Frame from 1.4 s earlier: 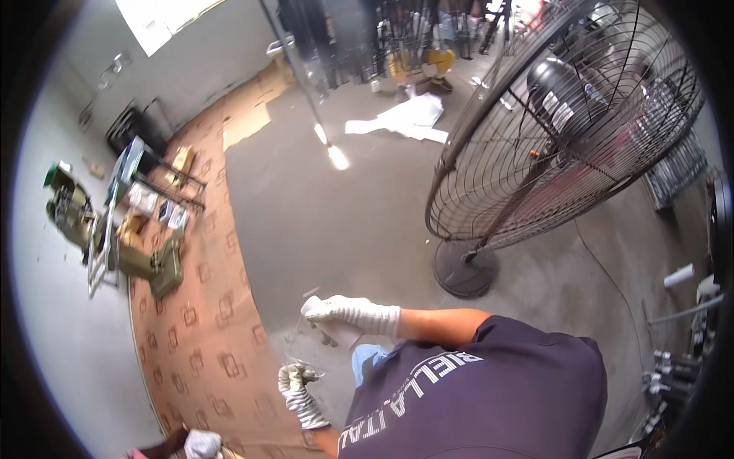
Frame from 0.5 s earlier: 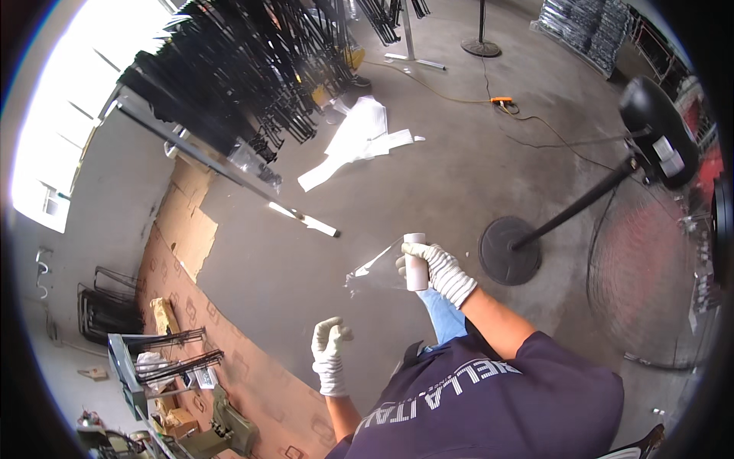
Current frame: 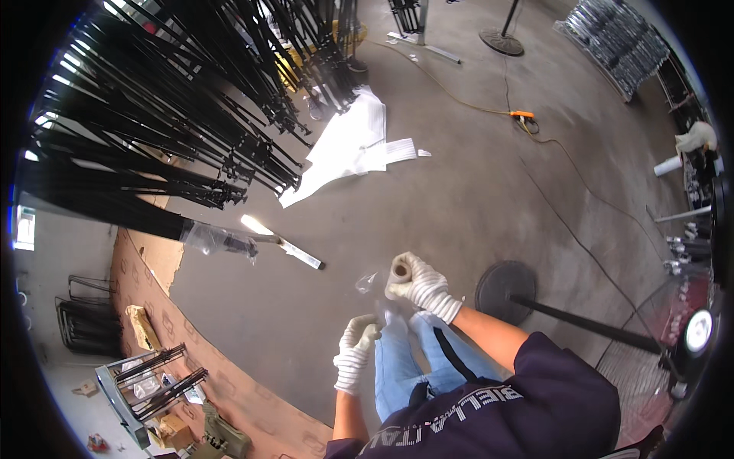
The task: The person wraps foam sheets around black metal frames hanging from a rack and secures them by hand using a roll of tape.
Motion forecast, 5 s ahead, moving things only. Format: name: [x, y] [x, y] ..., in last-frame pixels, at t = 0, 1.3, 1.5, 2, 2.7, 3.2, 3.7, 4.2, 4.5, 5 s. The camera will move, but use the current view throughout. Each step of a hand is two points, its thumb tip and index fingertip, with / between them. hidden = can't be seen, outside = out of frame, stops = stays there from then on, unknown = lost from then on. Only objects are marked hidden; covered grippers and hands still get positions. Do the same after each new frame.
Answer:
roll of clear wrapping tape: [400, 272] [395, 214] stops
long white foam sheet: [346, 164] [368, 163] [373, 155] [329, 223] [291, 241] [305, 229] [196, 221] [193, 211] [201, 228] [198, 242]
bundle of black metal frames: hidden hidden hidden hidden [93, 221] [93, 221] [93, 221] [80, 196] [98, 198] [102, 213]
left hand: [375, 327]/[376, 319] [335, 182]/[338, 181] [356, 179]/[362, 178] [323, 243]/[302, 225] [281, 231]/[247, 218] [273, 253]/[269, 246] [170, 263]/[133, 265] [159, 221]/[150, 210] [181, 225]/[168, 214] [168, 244]/[164, 235]
right hand: [391, 286]/[400, 267] [394, 192]/[396, 177] [370, 195]/[368, 176] [331, 214]/[325, 213] [248, 215]/[270, 206] [281, 235]/[259, 222] [200, 184]/[184, 167] [189, 198]/[185, 194] [184, 216]/[187, 213] [197, 187]/[185, 192]

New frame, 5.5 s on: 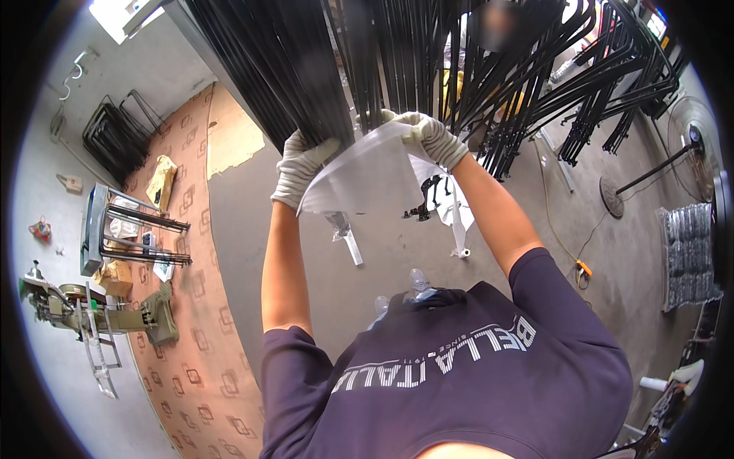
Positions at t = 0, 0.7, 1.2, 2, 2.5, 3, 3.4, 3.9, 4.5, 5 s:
long white foam sheet: [369, 178] [374, 166] [377, 171] [391, 210] [389, 211] [388, 201] [389, 198] [385, 210] [373, 206] [368, 197]
bundle of black metal frames: [310, 75] [314, 69] [322, 71] [346, 114] [359, 143] [354, 154] [355, 152] [348, 149] [354, 141] [348, 138]
left hand: [336, 142]/[331, 130] [314, 110]/[325, 106] [323, 136]/[331, 131] [362, 186]/[361, 180] [360, 193]/[358, 179] [360, 185]/[348, 170] [358, 180]/[364, 174] [345, 191]/[351, 171] [363, 195]/[356, 170] [342, 187]/[340, 184]
right hand: [411, 136]/[388, 123] [408, 145]/[387, 138] [398, 162]/[379, 146] [387, 200]/[374, 183] [392, 198]/[391, 197] [390, 191]/[388, 185] [391, 185]/[392, 176] [376, 190]/[377, 180] [365, 181]/[367, 170] [378, 172]/[381, 169]

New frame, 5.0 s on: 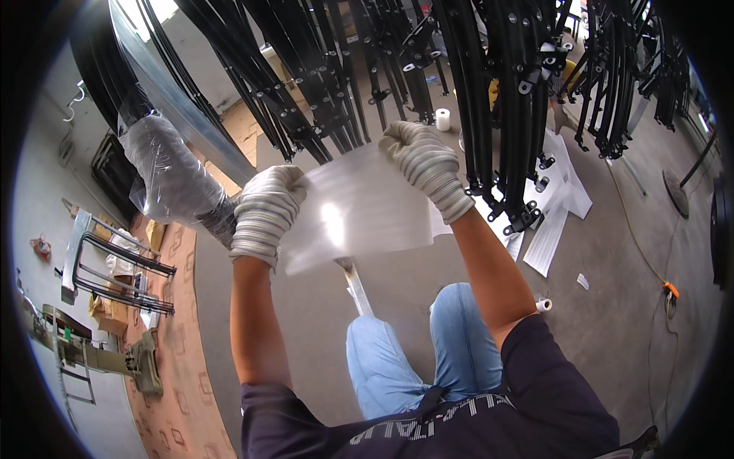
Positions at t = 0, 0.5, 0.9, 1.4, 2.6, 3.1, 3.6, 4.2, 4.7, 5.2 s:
long white foam sheet: [361, 207] [346, 179] [349, 165] [367, 173] [340, 224] [319, 225] [323, 215] [339, 224] [335, 238] [312, 238]
bundle of black metal frames: [298, 75] [300, 61] [308, 52] [315, 70] [299, 92] [279, 99] [256, 90] [252, 98] [236, 104] [218, 100]
left hand: [298, 187]/[296, 181] [286, 128]/[281, 115] [287, 100]/[290, 95] [331, 178]/[316, 133] [299, 167]/[296, 151] [286, 155]/[296, 141] [293, 159]/[306, 144] [310, 183]/[305, 157] [297, 185]/[290, 165] [269, 183]/[261, 141]
right hand: [376, 146]/[385, 143] [354, 121]/[364, 119] [379, 99]/[375, 100] [385, 120]/[382, 116] [345, 169]/[350, 149] [336, 187]/[340, 174] [333, 156]/[335, 147] [321, 161]/[315, 141] [308, 173]/[312, 157] [306, 155]/[307, 124]

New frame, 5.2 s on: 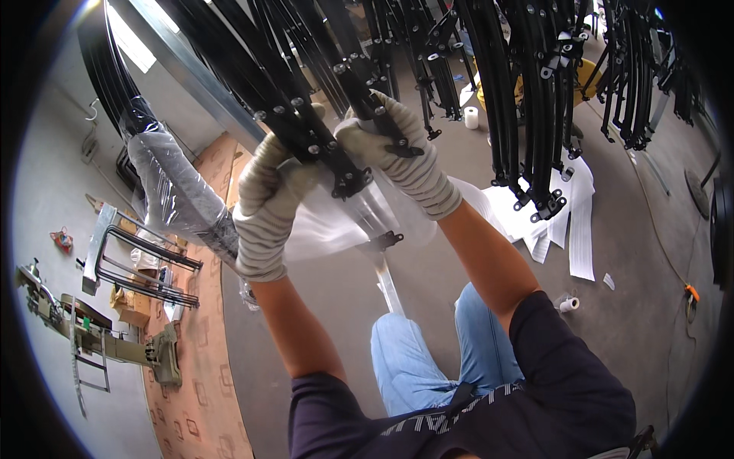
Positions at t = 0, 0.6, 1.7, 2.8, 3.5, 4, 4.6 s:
long white foam sheet: [356, 220] [380, 192] [369, 130] [392, 193] [390, 202] [366, 209] [375, 197]
bundle of black metal frames: [270, 80] [237, 43] outside [266, 8] [302, 18] [298, 27] [303, 25]
left hand: [315, 166]/[307, 125] [228, 88]/[260, 68] [350, 51]/[353, 53] [339, 69]/[349, 64] [352, 88]/[354, 72] [349, 102]/[355, 96] [353, 94]/[355, 77]
right hand: [351, 140]/[351, 111] [316, 120]/[329, 66] [383, 84]/[374, 56] [358, 150]/[348, 138] [370, 147]/[369, 152] [343, 149]/[340, 152] [381, 146]/[375, 144]

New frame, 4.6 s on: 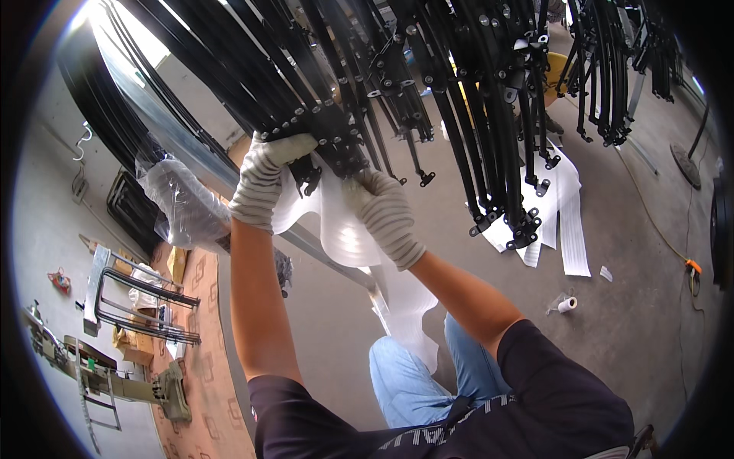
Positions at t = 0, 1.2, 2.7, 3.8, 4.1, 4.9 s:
long white foam sheet: [350, 235] [342, 238] [366, 199] [316, 257] [327, 261] [354, 259]
bundle of black metal frames: [252, 75] [222, 96] [250, 86] [264, 69] [259, 65] [274, 63]
left hand: [310, 140]/[311, 121] [232, 137]/[293, 122] [263, 159]/[265, 151] [248, 181]/[254, 160] [238, 184]/[256, 149] [324, 177]/[314, 165]
right hand: [349, 183]/[344, 182] [346, 181]/[344, 178] [320, 109]/[318, 101] [221, 179]/[227, 154] [213, 173]/[217, 163] [286, 226]/[271, 208]

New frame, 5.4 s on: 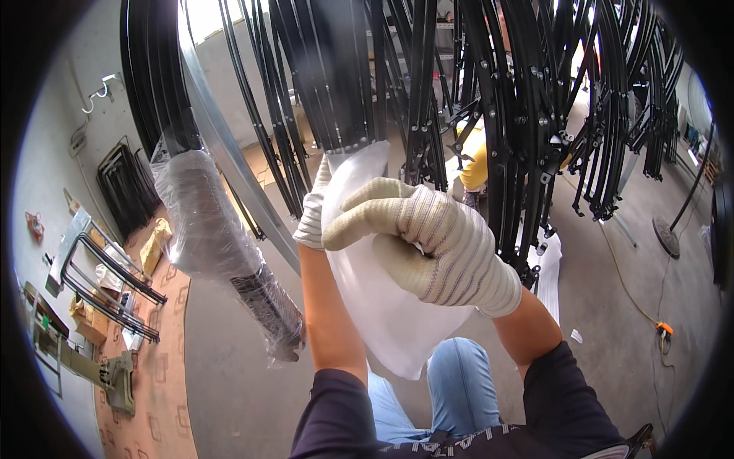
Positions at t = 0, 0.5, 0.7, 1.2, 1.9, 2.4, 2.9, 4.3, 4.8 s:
long white foam sheet: [384, 293] [358, 289] [358, 284] [317, 272] [369, 302] [339, 268] [320, 295] [360, 261] [359, 231]
bundle of black metal frames: [333, 80] [328, 77] [333, 79] [325, 75] [365, 82] [385, 92] [332, 93] [228, 86] [222, 109]
left hand: [358, 164]/[357, 151] [353, 178]/[351, 163] [355, 181]/[355, 166] [349, 188]/[350, 172] [334, 197]/[332, 179] [402, 266]/[376, 235] [343, 168]/[328, 145] [289, 216]/[291, 183] [275, 201]/[288, 177]
right hand: [401, 240]/[349, 236] [289, 219]/[259, 204] [299, 227]/[269, 214] [307, 268]/[289, 217] [351, 158]/[425, 104] [372, 157]/[441, 104] [375, 181]/[399, 134] [455, 389]/[435, 375] [330, 165]/[316, 173]

